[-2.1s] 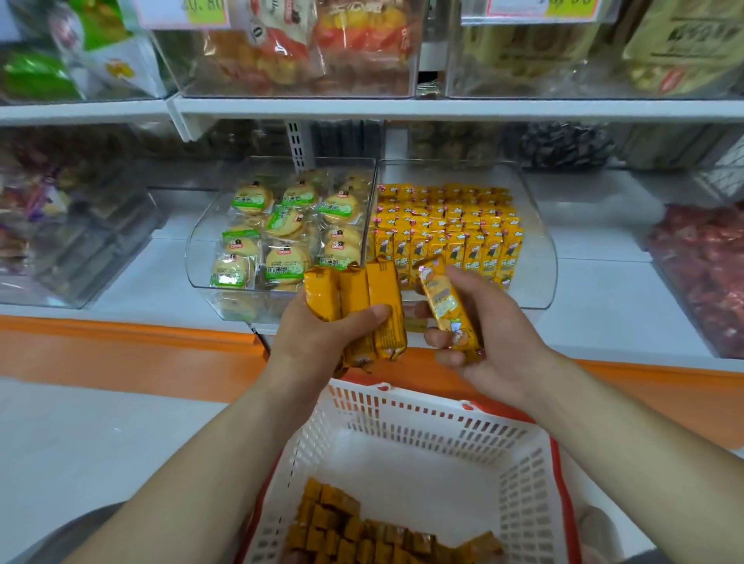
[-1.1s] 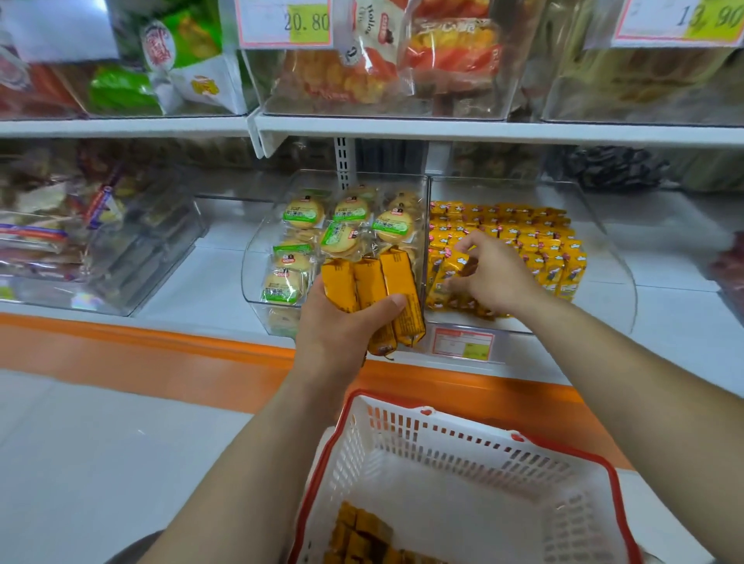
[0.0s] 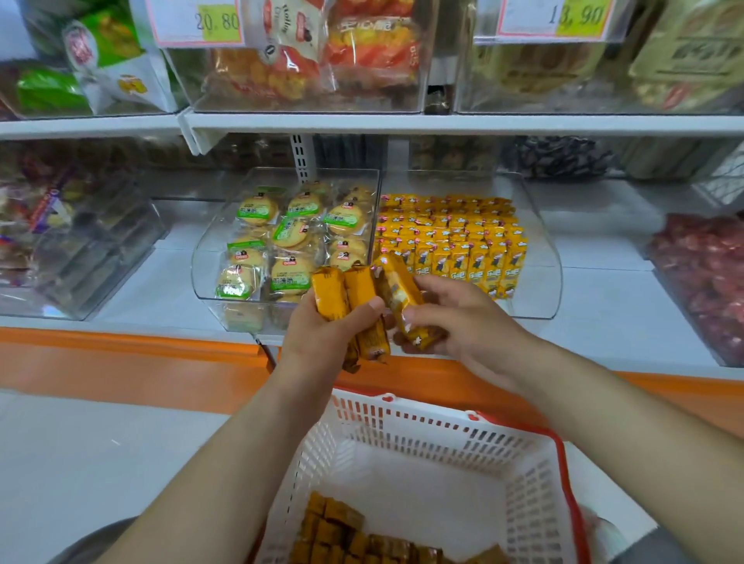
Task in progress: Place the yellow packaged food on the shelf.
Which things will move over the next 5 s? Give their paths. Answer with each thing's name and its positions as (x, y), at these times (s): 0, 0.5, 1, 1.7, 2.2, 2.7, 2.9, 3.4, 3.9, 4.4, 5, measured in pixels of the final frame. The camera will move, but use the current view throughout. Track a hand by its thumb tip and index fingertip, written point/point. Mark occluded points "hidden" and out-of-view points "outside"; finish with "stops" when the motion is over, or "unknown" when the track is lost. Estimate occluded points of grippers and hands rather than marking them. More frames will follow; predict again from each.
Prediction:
yellow snack packet: (406, 300) (402, 290) (421, 257) (407, 278) stops
yellow snack packet: (366, 312) (341, 297) (354, 315) (348, 312) (398, 309) (395, 306) (405, 295) (405, 294) (448, 268) (425, 281) hidden
yellow snack packet: (331, 298) (304, 287) (324, 297) (316, 304) (361, 312) (352, 309) (346, 307) (350, 302) (354, 305) (371, 310) (399, 302)
left hand: (378, 300)/(371, 289) (355, 283)/(339, 277) (366, 302)/(355, 293) (345, 308)/(342, 293) (387, 313)/(385, 292) (381, 306)/(378, 298) (373, 300)/(372, 304) (375, 296)/(376, 294) (371, 297)/(358, 282) (382, 329)/(383, 299) (408, 319)/(403, 299)
right hand: (402, 312)/(390, 287) (405, 294)/(403, 270) (420, 243)/(424, 219) (413, 259)/(419, 236) (396, 290)/(390, 282) (401, 275)/(411, 258) (420, 268)/(421, 247) (399, 306)/(395, 248) (442, 263)/(457, 233) (423, 272)/(424, 255) (410, 294)/(405, 267)

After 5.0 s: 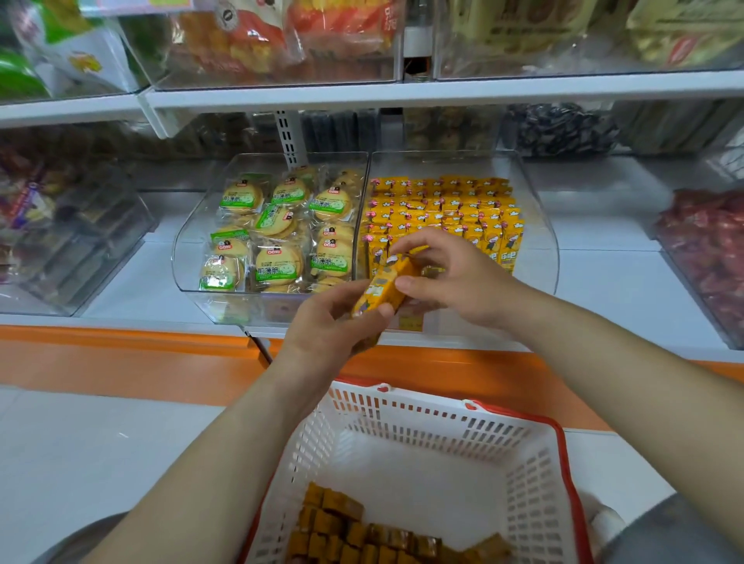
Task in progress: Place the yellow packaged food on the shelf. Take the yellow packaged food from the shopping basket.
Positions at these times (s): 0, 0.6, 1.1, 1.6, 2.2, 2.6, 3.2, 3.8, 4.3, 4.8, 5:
yellow snack packet: (384, 290) (372, 295) (447, 252) (436, 266) stops
yellow snack packet: hidden hidden hidden hidden hidden hidden hidden (404, 487) (423, 382) (431, 318) (430, 298)
yellow snack packet: hidden hidden hidden hidden hidden hidden hidden (369, 483) (401, 423) (410, 372) (404, 347)
yellow snack packet: hidden hidden hidden hidden hidden hidden hidden (361, 472) (389, 374) (396, 311) (385, 295)
left hand: (391, 308)/(388, 286) (365, 285)/(358, 270) (375, 293)/(341, 265) (389, 301)/(354, 284) (379, 423)/(373, 418) (375, 508)/(367, 478) (378, 540)/(364, 503) (364, 470)/(365, 453) (373, 384)/(361, 365) (405, 310)/(378, 321) (407, 299)/(363, 289)
right hand: (395, 281)/(389, 252) (382, 265)/(382, 261) (445, 234)/(442, 212) (437, 252)/(442, 228) (416, 424)/(415, 415) (413, 528)/(419, 503) (391, 542)/(398, 526) (407, 484)/(403, 491) (411, 390)/(415, 392) (412, 332)/(397, 324) (412, 312)/(406, 296)

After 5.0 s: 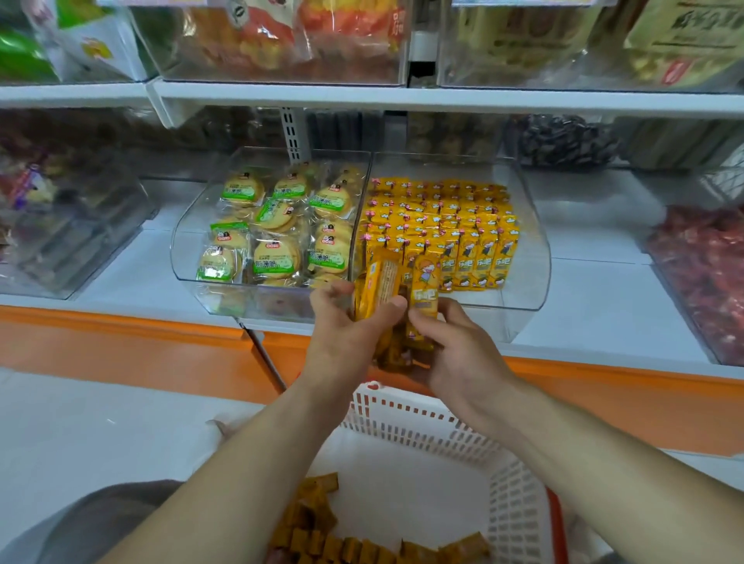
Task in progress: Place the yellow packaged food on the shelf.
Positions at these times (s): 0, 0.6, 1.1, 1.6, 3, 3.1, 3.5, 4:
yellow snack packet: (423, 298) (416, 323) (439, 288) (461, 261) hidden hidden (451, 272) (451, 272)
yellow snack packet: (395, 344) (387, 351) (376, 311) (383, 308) (422, 298) (454, 277) (477, 268) (468, 273)
yellow snack packet: (379, 293) (361, 315) (341, 290) (350, 282) (361, 303) (364, 304) (371, 315) (367, 317)
left hand: (400, 298)/(358, 286) (394, 328)/(370, 300) (378, 300)/(344, 265) (383, 296)/(352, 262) (388, 306)/(376, 279) (390, 308)/(374, 277) (399, 322)/(375, 288) (393, 325)/(369, 291)
right hand: (404, 310)/(400, 294) (397, 321)/(387, 310) (424, 269)/(443, 239) (459, 261)/(462, 238) (421, 290)/(433, 254) (456, 273)/(468, 243) (477, 264)/(474, 234) (474, 253)/(476, 239)

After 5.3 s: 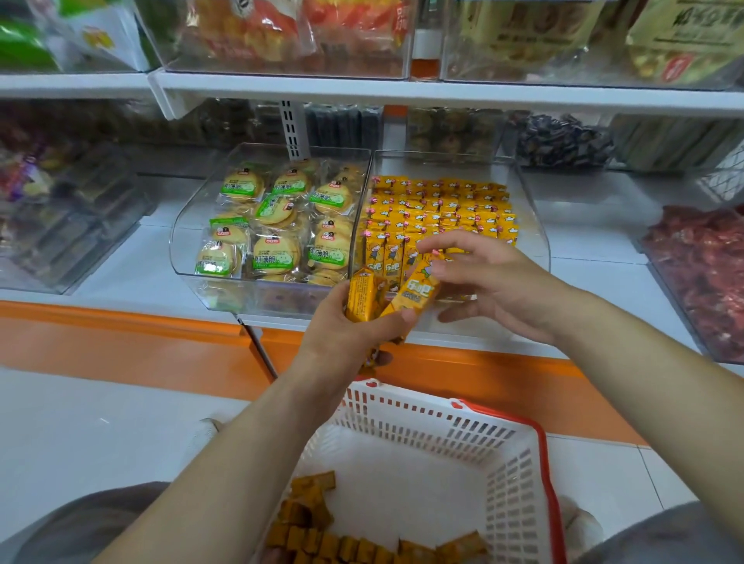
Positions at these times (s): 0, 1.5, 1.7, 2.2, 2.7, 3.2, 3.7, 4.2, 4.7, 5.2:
yellow snack packet: (416, 293) hidden hidden hidden hidden (509, 280) stops
yellow snack packet: (364, 301) (400, 313) (415, 316) (409, 305) (440, 278) (510, 238) (499, 250) (500, 225) (496, 253) (485, 271)
left hand: (417, 314)/(392, 288) (418, 318)/(402, 287) (436, 324)/(416, 290) (421, 312)/(401, 288) (431, 303)/(413, 287) (468, 268)/(467, 231) (464, 264)/(461, 239) stops
right hand: (428, 273)/(415, 253) (431, 256)/(429, 256) (418, 283)/(413, 277) (424, 285)/(419, 277) (451, 265)/(446, 234) (513, 229)/(515, 204) (491, 233)/(490, 209) (511, 222)/(523, 202) (498, 237)/(495, 214) (481, 257)/(484, 234)

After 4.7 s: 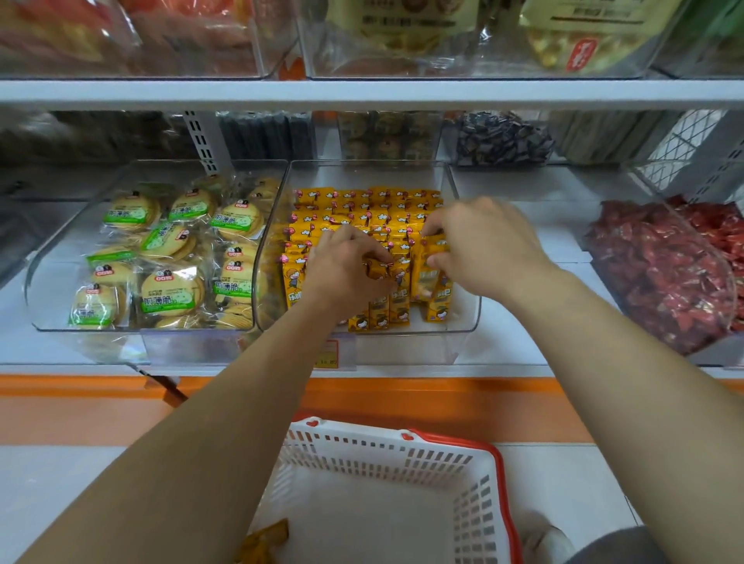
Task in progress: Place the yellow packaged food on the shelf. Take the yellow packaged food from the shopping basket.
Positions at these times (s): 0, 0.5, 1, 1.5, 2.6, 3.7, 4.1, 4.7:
yellow snack packet: (428, 270) (420, 289) (417, 293) (417, 293) (417, 293) (417, 293) (417, 293) hidden
yellow snack packet: hidden hidden hidden hidden outside (386, 498) (404, 512) (335, 322)
yellow snack packet: hidden hidden hidden hidden (363, 563) (312, 505) (284, 435) (227, 350)
yellow snack packet: hidden hidden hidden hidden (349, 543) (320, 459) (266, 385) (202, 314)
yellow snack packet: hidden hidden hidden hidden (334, 530) (297, 451) (235, 383) (170, 316)
left hand: (396, 280)/(389, 256) (398, 281)/(390, 252) (317, 499)/(318, 481) outside/(276, 528) (350, 554)/(335, 528) (330, 494)/(316, 450) (295, 434)/(281, 384) (232, 342)/(218, 314)
right hand: (426, 253)/(420, 227) (413, 275)/(416, 248) (362, 499)/(367, 483) outside (368, 511)/(371, 517) (355, 438)/(344, 467) (344, 433)/(350, 433) (302, 251)/(310, 257)

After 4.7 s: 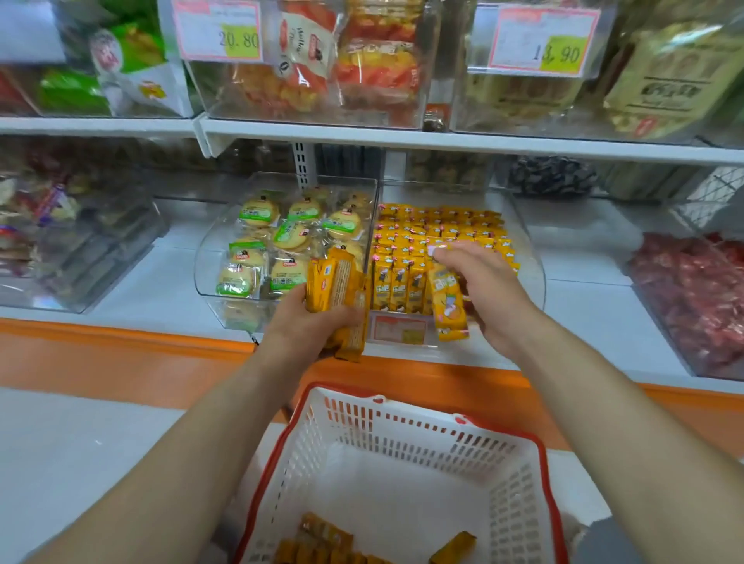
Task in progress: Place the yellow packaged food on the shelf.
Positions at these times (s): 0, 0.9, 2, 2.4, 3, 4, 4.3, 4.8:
yellow snack packet: (446, 300) (403, 257) hidden hidden hidden (383, 290) hidden hidden
yellow snack packet: (355, 316) (331, 282) (387, 299) (397, 290) (398, 294) (402, 291) hidden hidden
yellow snack packet: (339, 288) (303, 263) (354, 286) (351, 287) (339, 282) (355, 300) (365, 298) (398, 294)
yellow snack packet: (319, 287) (284, 264) (321, 277) (335, 282) (324, 280) (335, 295) (344, 294) (366, 296)
left hand: (362, 310)/(347, 290) (332, 272)/(315, 258) (381, 292)/(376, 280) (380, 302)/(366, 285) (369, 294)/(356, 278) (379, 310)/(357, 297) (387, 312)/(365, 296) (391, 304)/(391, 298)
right hand: (430, 247)/(430, 253) (395, 247)/(409, 219) (383, 275)/(378, 251) (405, 259)/(405, 254) (398, 289)/(398, 283) (394, 288)/(399, 266) (378, 255)/(372, 253) (415, 287)/(401, 262)

